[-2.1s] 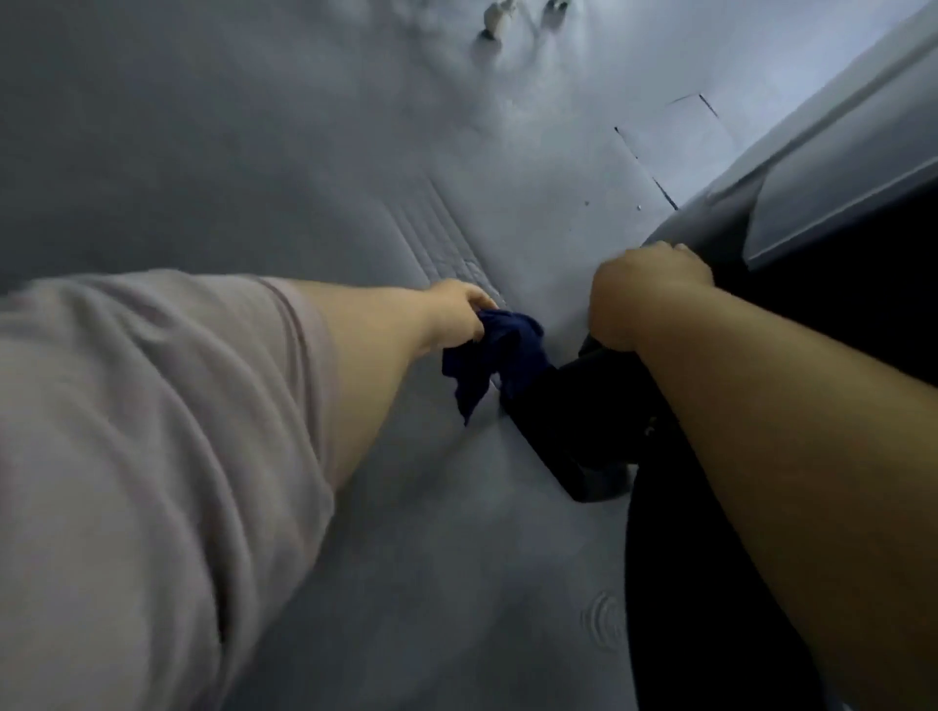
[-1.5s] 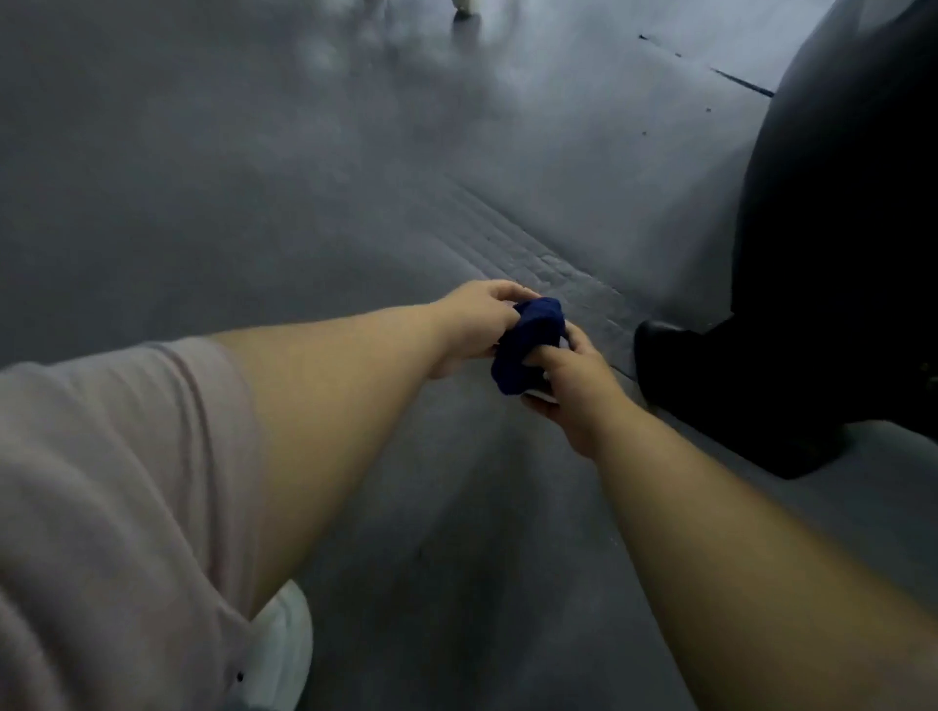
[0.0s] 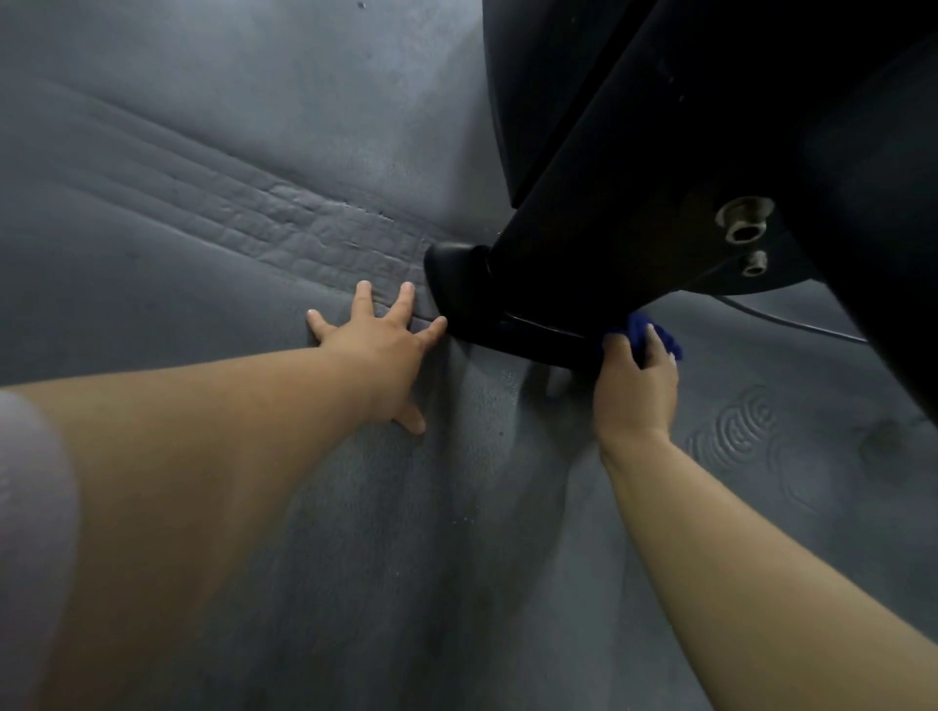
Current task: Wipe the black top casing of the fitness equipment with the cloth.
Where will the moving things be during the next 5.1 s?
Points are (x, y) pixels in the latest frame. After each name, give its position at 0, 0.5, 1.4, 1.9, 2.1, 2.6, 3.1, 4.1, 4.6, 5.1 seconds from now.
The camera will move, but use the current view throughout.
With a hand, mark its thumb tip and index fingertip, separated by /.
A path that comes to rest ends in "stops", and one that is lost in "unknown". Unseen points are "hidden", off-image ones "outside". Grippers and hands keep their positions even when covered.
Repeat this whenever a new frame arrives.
blue cleaning cloth: (642, 337) (603, 365) (605, 343) (548, 337) (460, 340) (469, 261) (466, 315) (585, 334) (543, 313) (415, 300)
left hand: (429, 429)/(444, 312) (427, 429)/(444, 312) (429, 431)/(445, 311) (429, 424)/(444, 310) (447, 399)/(450, 281) (447, 262)/(458, 227) (467, 337)/(457, 270) (401, 343)/(428, 300) (388, 355)/(419, 309) (387, 309)/(404, 312)
right hand: (612, 343)/(640, 324) (585, 363)/(591, 347) (578, 345)/(597, 343) (551, 342)/(554, 332) (489, 318)/(479, 304) (565, 371)/(591, 338) (575, 357)/(580, 339) (584, 324)/(598, 325) (568, 313)/(587, 311) (435, 309)/(460, 278)

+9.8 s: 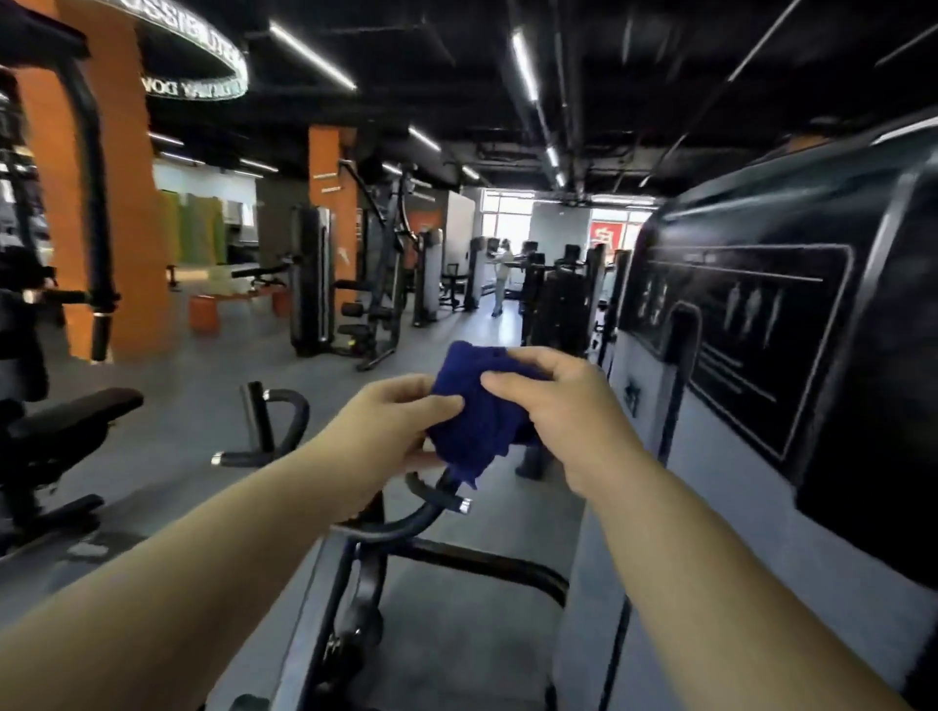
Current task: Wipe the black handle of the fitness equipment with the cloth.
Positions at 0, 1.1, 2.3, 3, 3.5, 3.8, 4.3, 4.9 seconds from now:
blue cleaning cloth: (478, 410) (653, 200) (688, 167) (720, 177) (752, 169) (757, 168) (811, 162) (795, 166)
left hand: (458, 404)/(468, 399) (649, 193)/(677, 161) (698, 180)/(714, 170) (713, 175)/(710, 172) (715, 173)/(716, 169) (716, 174)/(713, 170) (710, 172)/(732, 165) (757, 173)/(791, 151)
right hand: (481, 376)/(485, 358) (653, 207)/(645, 171) (673, 168)/(691, 170) (722, 182)/(710, 176) (758, 177)/(745, 165) (761, 180)/(750, 167) (807, 168)/(811, 162) (792, 171)/(792, 170)

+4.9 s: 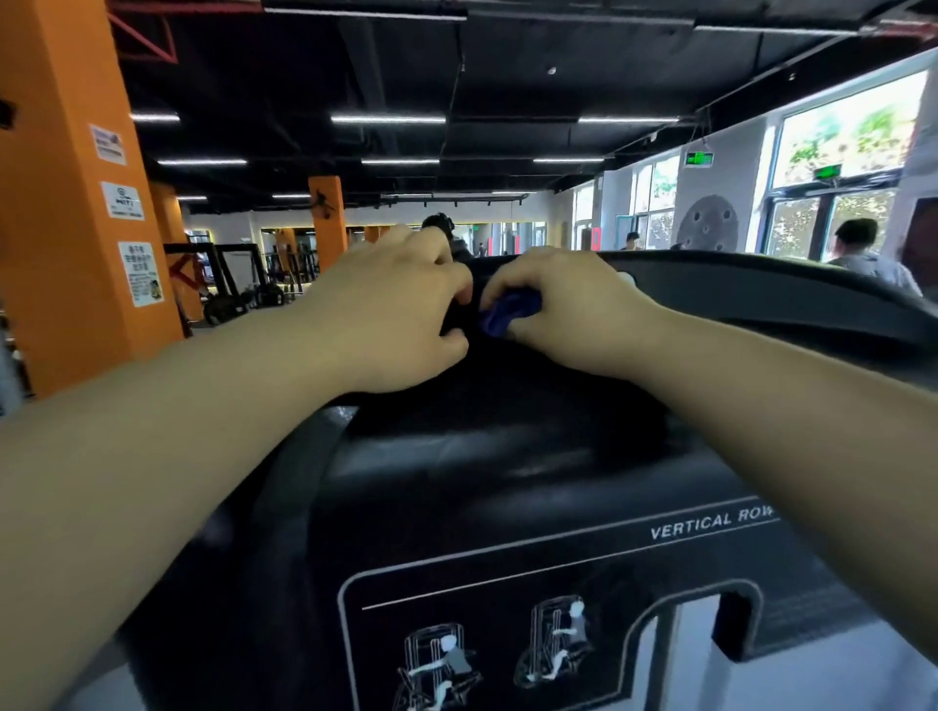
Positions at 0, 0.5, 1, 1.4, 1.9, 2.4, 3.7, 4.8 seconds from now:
blue cleaning cloth: (509, 309) (596, 291) (661, 293) (689, 298) (866, 321) (878, 314) (664, 303) (444, 399)
left hand: (474, 324)/(474, 281) (538, 318)/(550, 315) (593, 308)/(609, 296) (596, 299)/(610, 303) (642, 291)/(666, 296) (670, 292)/(706, 302) (456, 338)/(478, 332) (477, 439)/(474, 382)
right hand: (516, 320)/(485, 312) (601, 303)/(587, 292) (665, 298)/(641, 289) (692, 309)/(671, 281) (872, 330)/(816, 323) (927, 330)/(854, 320) (667, 311)/(668, 321) (634, 308)/(619, 316)

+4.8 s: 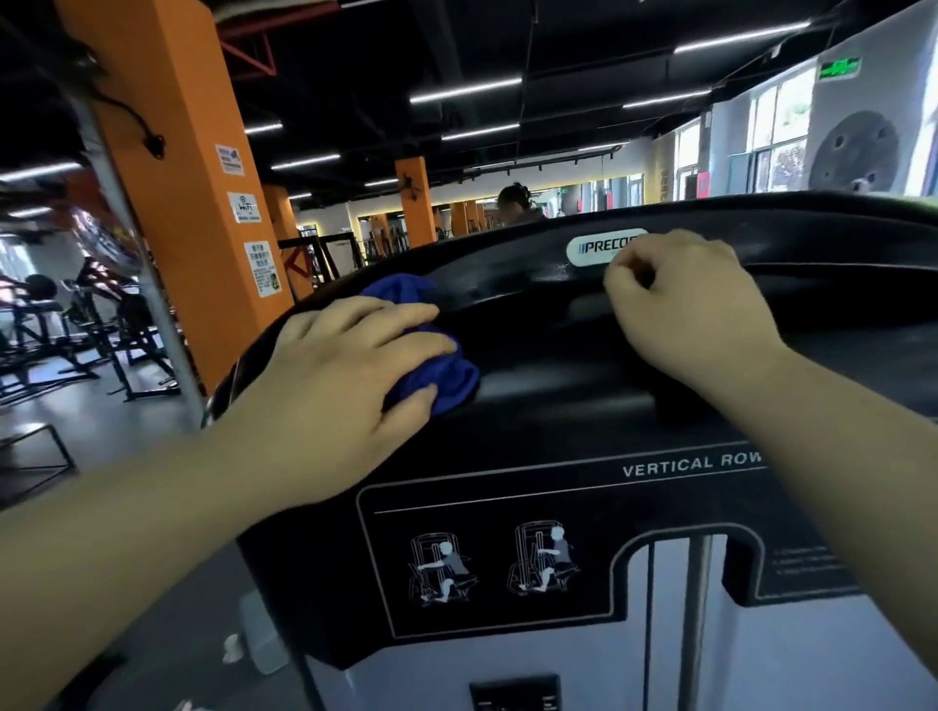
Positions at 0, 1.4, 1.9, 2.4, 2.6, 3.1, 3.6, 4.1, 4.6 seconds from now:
blue cleaning cloth: (425, 352) (458, 304) (434, 328) (484, 313) (575, 288) (883, 277) (708, 256) (638, 253) (503, 291)
left hand: (443, 382)/(460, 339) (364, 312)/(406, 287) (324, 302)/(379, 285) (356, 313)/(395, 305) (470, 303)/(491, 296) (739, 287)/(740, 291) (567, 290)/(575, 284) (487, 279)/(508, 263) (351, 345)/(388, 335)
right hand: (619, 263)/(612, 273) (450, 308)/(448, 284) (431, 328)/(402, 308) (481, 323)/(487, 339) (565, 290)/(572, 300) (911, 284)/(872, 291) (729, 266)/(738, 252) (665, 258)/(670, 258) (517, 291)/(515, 293)

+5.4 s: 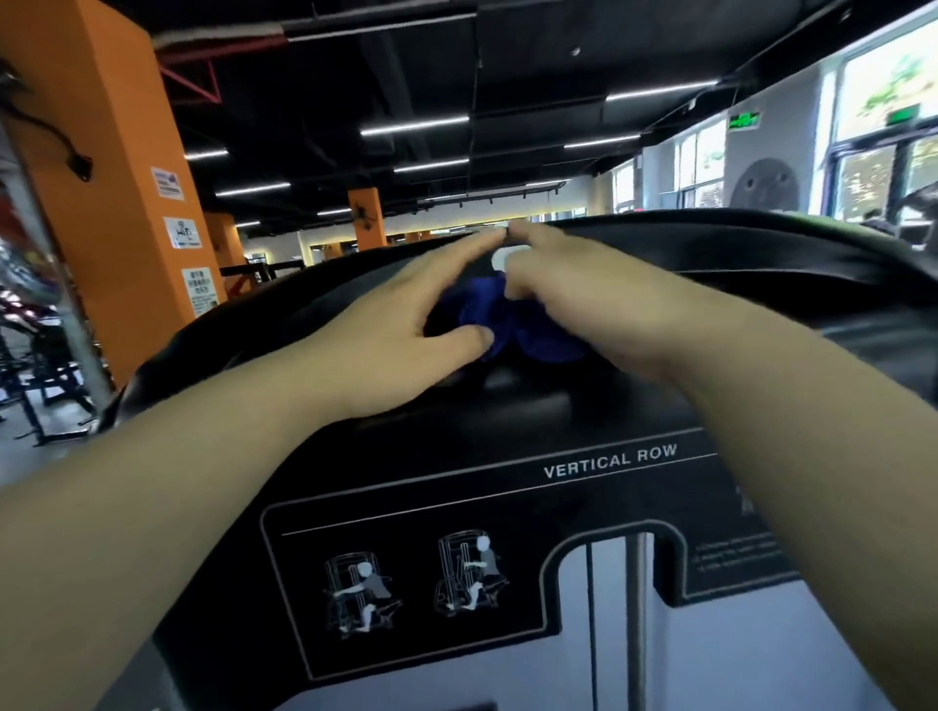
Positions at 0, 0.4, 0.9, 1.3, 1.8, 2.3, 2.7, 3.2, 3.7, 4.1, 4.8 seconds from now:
blue cleaning cloth: (506, 321) (347, 352) (647, 343) (585, 320) (419, 328) (341, 355) (326, 362) (405, 345) (803, 275) (821, 285) (806, 302)
left hand: (501, 324)/(517, 229) (334, 368)/(365, 313) (673, 337)/(642, 298) (597, 310)/(593, 285) (427, 319)/(428, 298) (345, 359)/(353, 325) (315, 374)/(323, 333) (299, 230)/(325, 195) (630, 286)/(636, 292) (657, 286)/(658, 302) (655, 287)/(656, 307)
right hand: (499, 281)/(466, 267) (484, 295)/(473, 321) (797, 266)/(748, 293) (824, 293)/(788, 303) (580, 305)/(550, 314) (548, 311)/(527, 294) (548, 313)/(533, 311) (395, 361)/(383, 279) (807, 282)/(814, 249) (825, 293)/(809, 260) (824, 319)/(801, 278)

